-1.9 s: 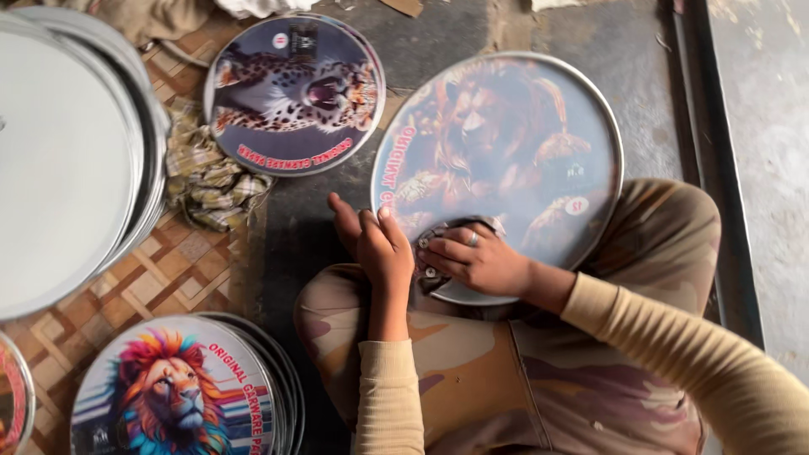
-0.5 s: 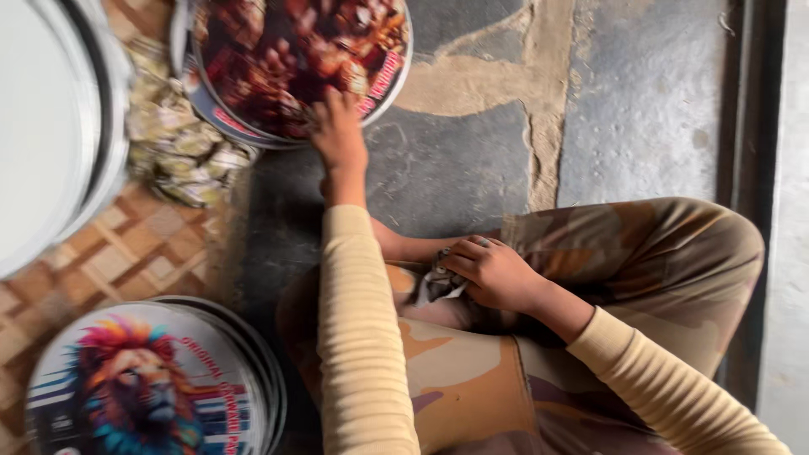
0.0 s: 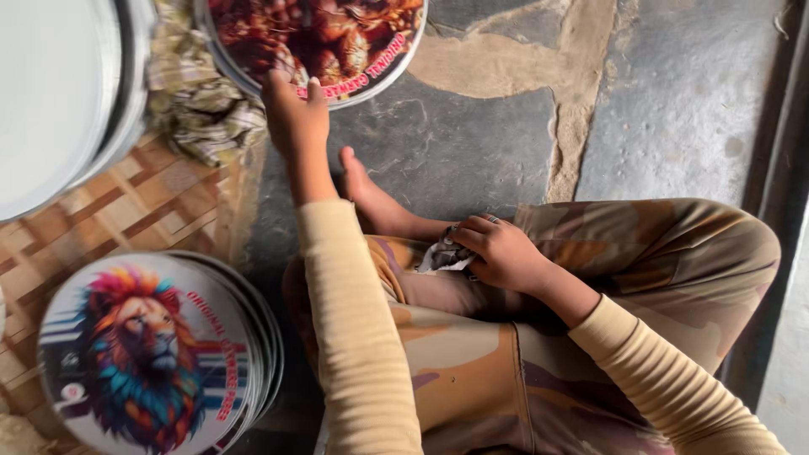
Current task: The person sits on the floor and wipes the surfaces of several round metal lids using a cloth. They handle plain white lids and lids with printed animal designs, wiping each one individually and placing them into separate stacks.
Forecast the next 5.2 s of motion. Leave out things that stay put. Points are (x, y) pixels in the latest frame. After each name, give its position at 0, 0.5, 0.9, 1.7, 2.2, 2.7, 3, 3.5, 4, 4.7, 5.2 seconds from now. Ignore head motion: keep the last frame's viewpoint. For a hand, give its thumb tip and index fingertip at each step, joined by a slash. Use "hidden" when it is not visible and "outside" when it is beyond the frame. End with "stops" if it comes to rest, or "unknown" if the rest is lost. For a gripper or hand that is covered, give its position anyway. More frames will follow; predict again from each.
brown muscular lion print lid: (316, 13) (355, 8) stops
rainbow lion print lid: (145, 358) (163, 365) (166, 360) (168, 331) (168, 317) (154, 312) (219, 185) (552, 213) (569, 205) (569, 211) (561, 204)
small dark wiping cloth: (445, 255) (446, 266) (450, 264) (453, 260) (453, 265) (459, 254) (614, 188) (574, 198) (565, 209) (583, 189) (534, 160)
left hand: (310, 85)/(284, 78) (278, 360)/(225, 358) (254, 361)/(243, 353) (162, 396)/(160, 437) (193, 362)/(183, 415) (128, 381)/(120, 358) (130, 308)/(133, 263) (432, 165)/(404, 158) (442, 153)/(415, 156) (453, 164)/(423, 167) (449, 153)/(424, 163)
right hand: (472, 261)/(447, 236) (479, 272)/(456, 252) (483, 269)/(459, 250) (478, 270)/(460, 248) (480, 270)/(461, 249) (485, 263)/(467, 239) (613, 192)/(607, 164) (569, 226)/(563, 188) (532, 225)/(536, 181) (571, 205)/(583, 164) (533, 171)/(532, 162)

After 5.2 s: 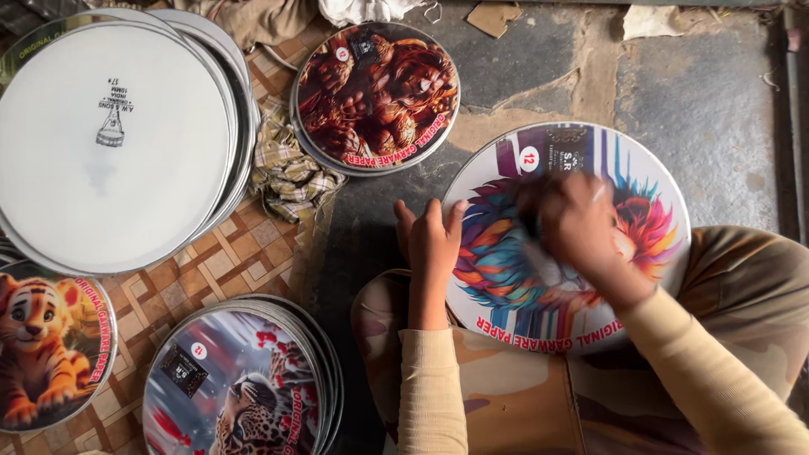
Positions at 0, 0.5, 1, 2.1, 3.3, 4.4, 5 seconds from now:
rainbow lion print lid: (564, 236) (559, 239) (559, 237) (554, 226) (539, 227) (543, 219) (532, 194)
small dark wiping cloth: (541, 206) (478, 219) (462, 204) (463, 314) (520, 320) (496, 326) (716, 157)
left hand: (465, 207)/(445, 217) (457, 205)/(442, 212) (451, 206)/(436, 220) (434, 190)/(426, 214) (429, 194)/(421, 214) (436, 191)/(425, 211) (433, 237)/(416, 266)
right hand: (542, 216)/(540, 208) (497, 231)/(491, 215) (474, 212)/(468, 196) (489, 314)/(483, 302) (545, 332)/(536, 313) (519, 331)/(496, 321) (723, 174)/(734, 145)

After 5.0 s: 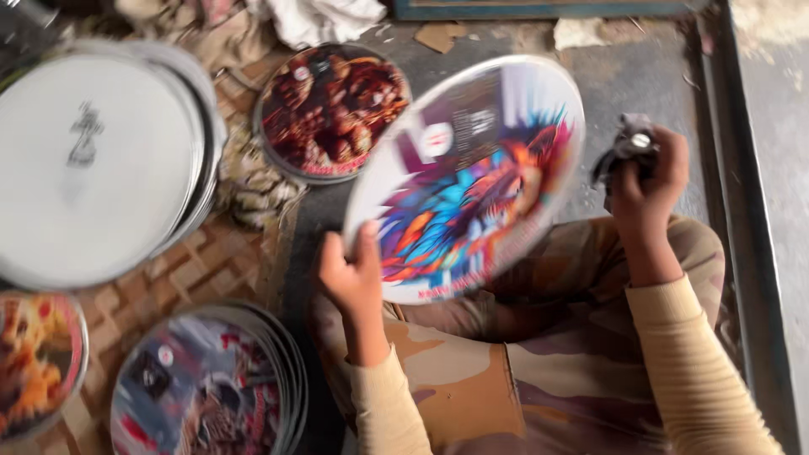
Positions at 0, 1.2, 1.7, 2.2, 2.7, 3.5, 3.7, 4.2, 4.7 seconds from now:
rainbow lion print lid: (464, 181) (495, 255) (501, 244) (510, 235) (507, 238) (501, 254) (497, 245) (506, 237) (506, 241)
small dark wiping cloth: (628, 149) (470, 315) (425, 272) (430, 216) (594, 238) (434, 210) (438, 157) (594, 230) (461, 335)
left hand: (376, 221)/(362, 249) (393, 201)/(390, 200) (379, 192)/(406, 210) (394, 191)/(405, 200) (409, 190)/(404, 202) (388, 207)/(393, 214) (389, 210)/(394, 215) (408, 193)/(404, 215) (393, 194)/(400, 195)
right hand: (635, 164)/(641, 137) (479, 327)/(450, 301) (439, 291)/(413, 283) (427, 235)/(410, 215) (602, 243)/(592, 227) (416, 232)/(402, 221) (443, 181)/(432, 166) (603, 229)/(613, 215) (463, 355)/(448, 329)

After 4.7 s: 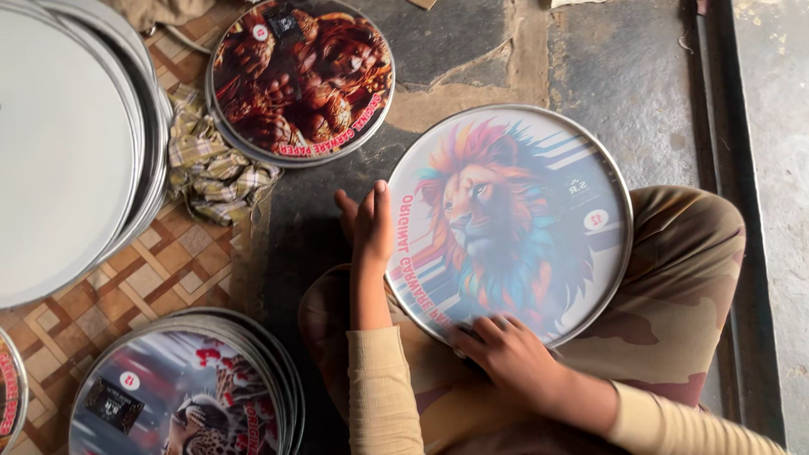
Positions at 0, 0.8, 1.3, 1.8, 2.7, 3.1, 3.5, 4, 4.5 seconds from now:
rainbow lion print lid: (506, 230) (496, 217) (496, 209) (502, 201) (502, 213) (392, 115) (319, 97) (288, 78) (297, 84)
small dark wiping cloth: (468, 336) (513, 326) (592, 165) (393, 194) (503, 200) (517, 189) (471, 200) (474, 209) (469, 210)
left hand: (379, 187)/(384, 184) (407, 183)/(382, 195) (413, 193)/(378, 211) (376, 206)/(378, 202) (411, 219)/(390, 222) (320, 181)/(316, 194) (373, 160)/(372, 143) (360, 138)/(318, 109) (330, 224)/(298, 221)
right hand: (472, 357)/(453, 331) (528, 340)/(503, 324) (602, 175)/(606, 172) (421, 213)/(412, 192) (511, 224)/(499, 209) (522, 188)/(523, 168) (479, 212)/(473, 193) (478, 212)/(473, 193) (474, 213)/(468, 197)

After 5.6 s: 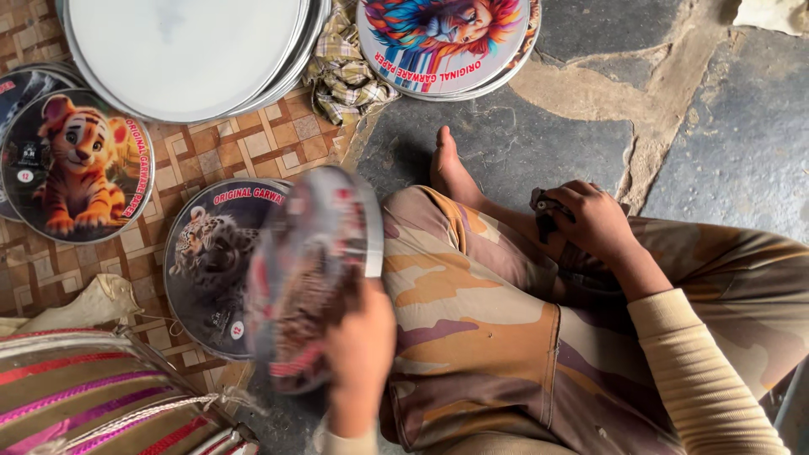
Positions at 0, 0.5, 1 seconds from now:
leopard and red flowers print lid: (313, 281) (439, 300) (512, 295)
small dark wiping cloth: (547, 211) (603, 194) (527, 286)
left hand: (369, 291)/(356, 271) (555, 346)/(557, 328) (583, 434)/(588, 414)
right hand: (555, 215)/(549, 196) (603, 196)/(613, 176) (557, 282)/(557, 274)

